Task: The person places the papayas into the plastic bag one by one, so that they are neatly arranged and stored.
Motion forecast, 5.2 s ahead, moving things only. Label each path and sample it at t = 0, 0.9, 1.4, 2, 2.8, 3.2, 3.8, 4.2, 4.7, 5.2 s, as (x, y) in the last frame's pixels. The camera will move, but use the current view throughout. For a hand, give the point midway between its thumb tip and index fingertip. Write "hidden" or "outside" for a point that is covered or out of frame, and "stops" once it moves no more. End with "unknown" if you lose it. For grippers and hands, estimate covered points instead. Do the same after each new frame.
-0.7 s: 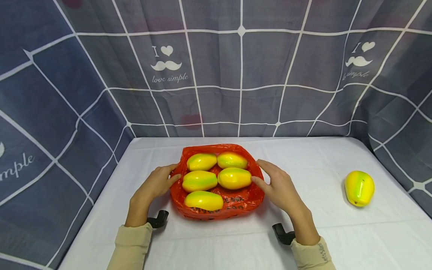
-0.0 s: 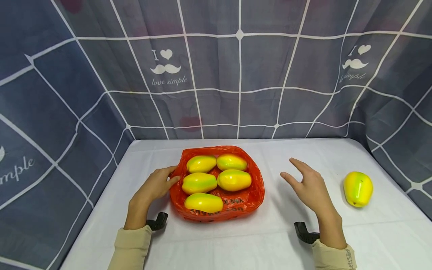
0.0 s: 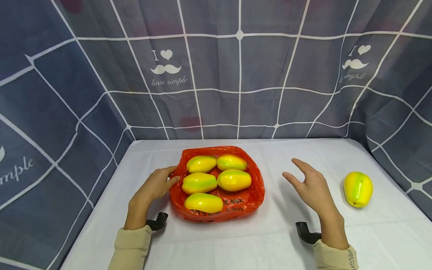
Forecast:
yellow-green papaya: (358, 189) (358, 189) (358, 189) (358, 189) (354, 190) (347, 190) (347, 192) stops
right hand: (288, 167) (306, 179) (333, 187) (360, 181) (360, 183) (346, 182) (349, 184) (345, 188) stops

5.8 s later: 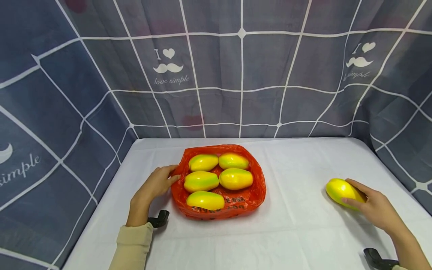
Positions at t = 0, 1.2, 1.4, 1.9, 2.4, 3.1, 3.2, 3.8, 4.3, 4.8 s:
yellow-green papaya: (346, 194) (289, 174) (274, 174) (247, 174) (239, 180) (240, 194) (240, 196) (238, 199) stops
right hand: (346, 190) (288, 174) (274, 174) (247, 174) (239, 182) (238, 194) (236, 195) (234, 199) stops

